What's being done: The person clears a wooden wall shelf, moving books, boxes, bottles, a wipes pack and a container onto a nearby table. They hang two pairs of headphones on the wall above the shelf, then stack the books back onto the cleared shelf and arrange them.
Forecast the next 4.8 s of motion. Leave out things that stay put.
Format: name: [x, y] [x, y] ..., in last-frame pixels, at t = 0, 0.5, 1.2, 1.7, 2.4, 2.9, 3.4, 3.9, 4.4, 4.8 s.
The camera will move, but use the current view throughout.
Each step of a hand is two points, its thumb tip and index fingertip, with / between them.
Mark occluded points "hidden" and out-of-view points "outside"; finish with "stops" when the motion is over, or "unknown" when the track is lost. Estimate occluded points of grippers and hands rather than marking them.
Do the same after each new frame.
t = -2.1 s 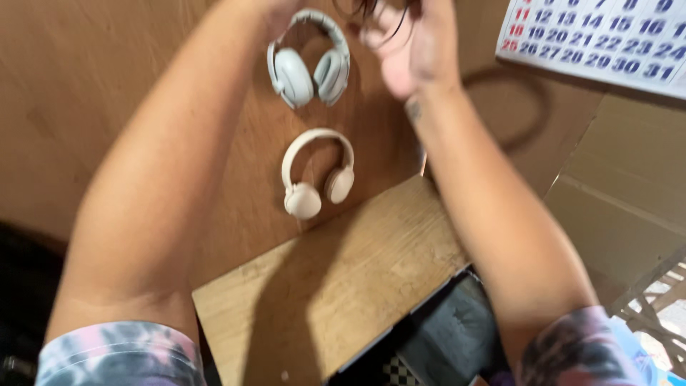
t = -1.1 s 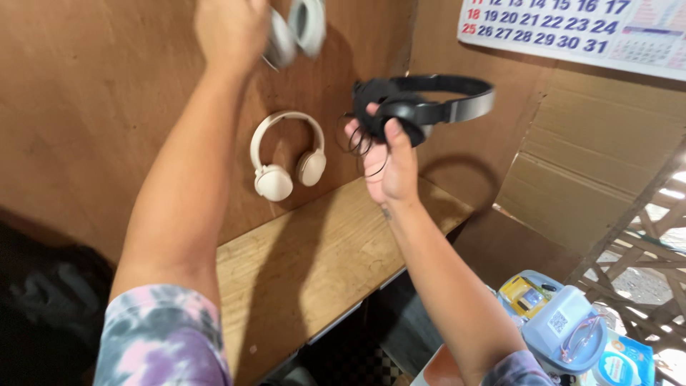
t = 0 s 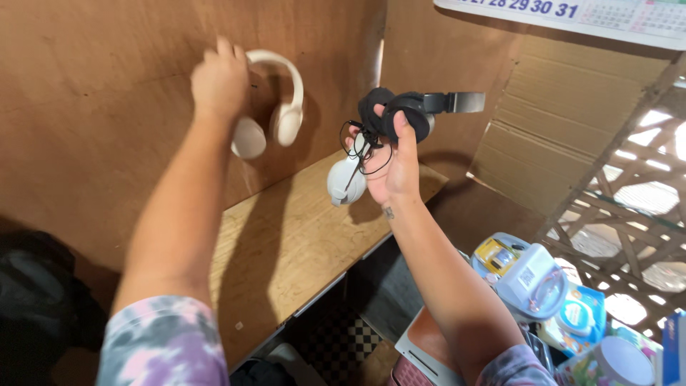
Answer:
black wired headphones: [409, 113] [401, 124] outside outside outside outside outside outside outside outside
light gray headphones: [348, 177] [384, 202] [532, 338] outside outside outside outside stops
cream wireless headphones: [266, 105] [321, 173] [457, 343] [502, 375] [542, 266] [542, 257] [536, 275] [503, 300] outside outside
left hand: [240, 64]/[235, 53] [301, 117]/[298, 115] [418, 290]/[407, 278] [451, 351]/[439, 321] [495, 236]/[487, 231] [498, 229]/[490, 230] [491, 243]/[486, 234] [461, 276]/[460, 268] [526, 369]/[519, 362] outside/[537, 376]
right hand: [404, 114]/[378, 109] [394, 137]/[378, 136] outside/[667, 383] outside outside outside outside outside outside outside

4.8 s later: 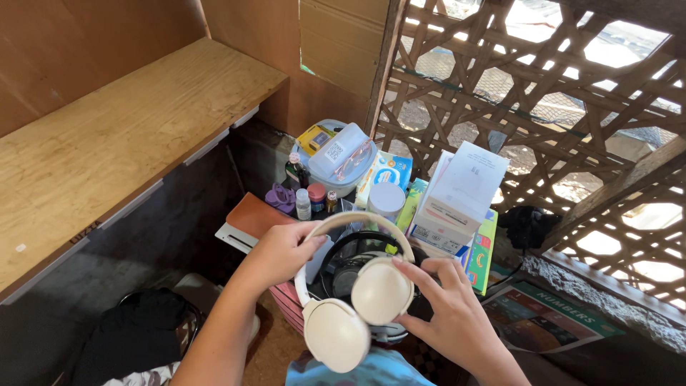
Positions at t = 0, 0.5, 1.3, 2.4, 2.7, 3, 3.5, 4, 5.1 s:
cream wireless headphones: [356, 287] [358, 285] [346, 276] hidden hidden hidden hidden hidden [347, 281]
left hand: [324, 237]/[331, 229] [343, 241]/[334, 213] [332, 229]/[332, 211] outside outside outside outside outside [336, 232]/[334, 220]
right hand: [397, 322]/[397, 260] [387, 328]/[387, 278] [379, 293]/[384, 256] [359, 199]/[326, 159] [316, 216]/[284, 178] [322, 215]/[290, 176] [279, 99]/[220, 66] [312, 80]/[253, 48] unknown

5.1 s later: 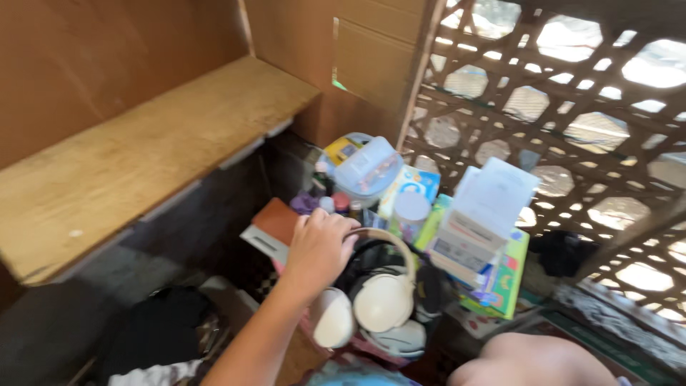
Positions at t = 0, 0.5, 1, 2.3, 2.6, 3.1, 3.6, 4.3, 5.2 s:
black wired headphones: [384, 264] [384, 264] [379, 317] [39, 193] outside outside outside outside outside
light gray headphones: [397, 337] [397, 337] [397, 337] [286, 148] [166, 54] outside outside outside hidden
cream wireless headphones: [362, 287] [363, 287] [359, 300] [112, 213] outside outside outside outside outside
left hand: [355, 238]/[354, 227] [377, 255]/[365, 232] [374, 250]/[361, 242] [72, 141]/[72, 102] outside outside outside outside outside

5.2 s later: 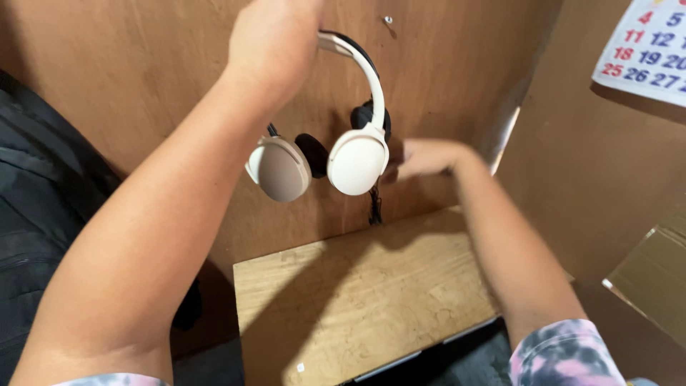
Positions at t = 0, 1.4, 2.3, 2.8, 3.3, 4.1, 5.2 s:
black wired headphones: [341, 113] [390, 91] [383, 74] [383, 61] [380, 64] [384, 77] [384, 62]
cream wireless headphones: [319, 127] [374, 102] [318, 126] [350, 131] [346, 112] [353, 120] [349, 122]
left hand: [302, 25]/[311, 14] [391, 28]/[391, 25] [337, 61]/[341, 54] [355, 67]/[379, 50] [344, 45]/[369, 9] [358, 53]/[377, 32] [356, 47]/[371, 15]
right hand: [390, 177]/[372, 166] [412, 149]/[415, 155] [434, 95]/[418, 98] [398, 27]/[390, 22] [403, 16]/[401, 24] [403, 32]/[388, 25] [395, 16]/[396, 13]

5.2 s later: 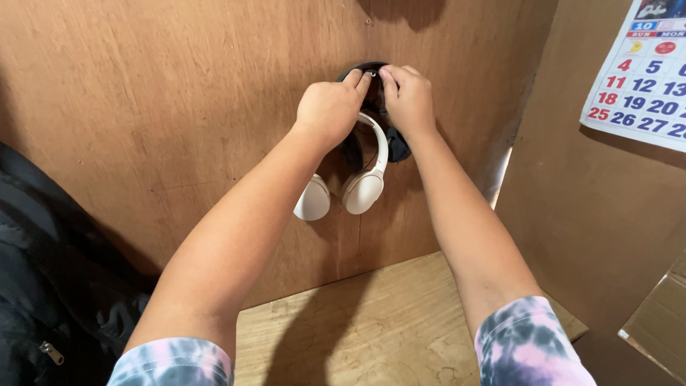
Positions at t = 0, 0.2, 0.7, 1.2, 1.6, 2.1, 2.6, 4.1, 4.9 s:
black wired headphones: [374, 113] [374, 114] [376, 117] [370, 119] [370, 119] [358, 119] [361, 98] [396, 192] [373, 209]
cream wireless headphones: [342, 169] [344, 170] [343, 181] [374, 232] [366, 241] [304, 204] [278, 163] [360, 126] [378, 118]
left hand: [346, 101]/[360, 72] [345, 103]/[360, 75] [347, 121]/[358, 98] [364, 197]/[372, 175] [356, 205]/[365, 191] [300, 151]/[307, 142] [283, 98]/[284, 92] [363, 85]/[387, 56] [365, 184]/[363, 179]
right hand: [383, 71]/[384, 69] [382, 72]/[386, 73] [392, 135]/[411, 139] [400, 206]/[397, 213] [393, 223]/[388, 219] [370, 86]/[372, 63] [386, 57]/[385, 47] [408, 157]/[410, 147] [382, 180]/[384, 175]

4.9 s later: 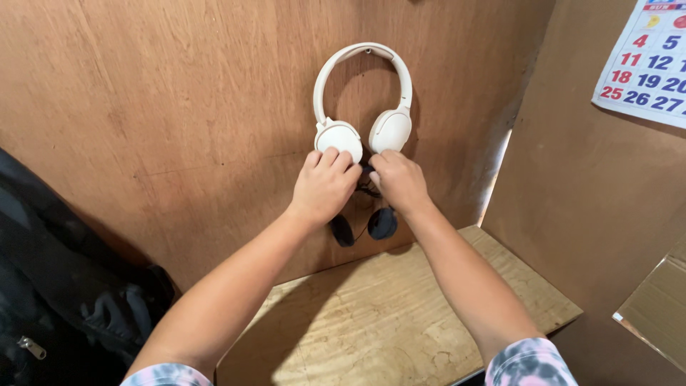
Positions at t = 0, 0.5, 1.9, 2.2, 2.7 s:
left hand: [355, 178]/[353, 173] [357, 180]/[357, 171] [349, 262]/[345, 216] [337, 266]/[328, 253] [248, 325]/[274, 258]
right hand: [373, 172]/[376, 167] [375, 172]/[379, 166] [384, 202]/[400, 201] [403, 201]/[413, 204] [496, 292]/[451, 234]

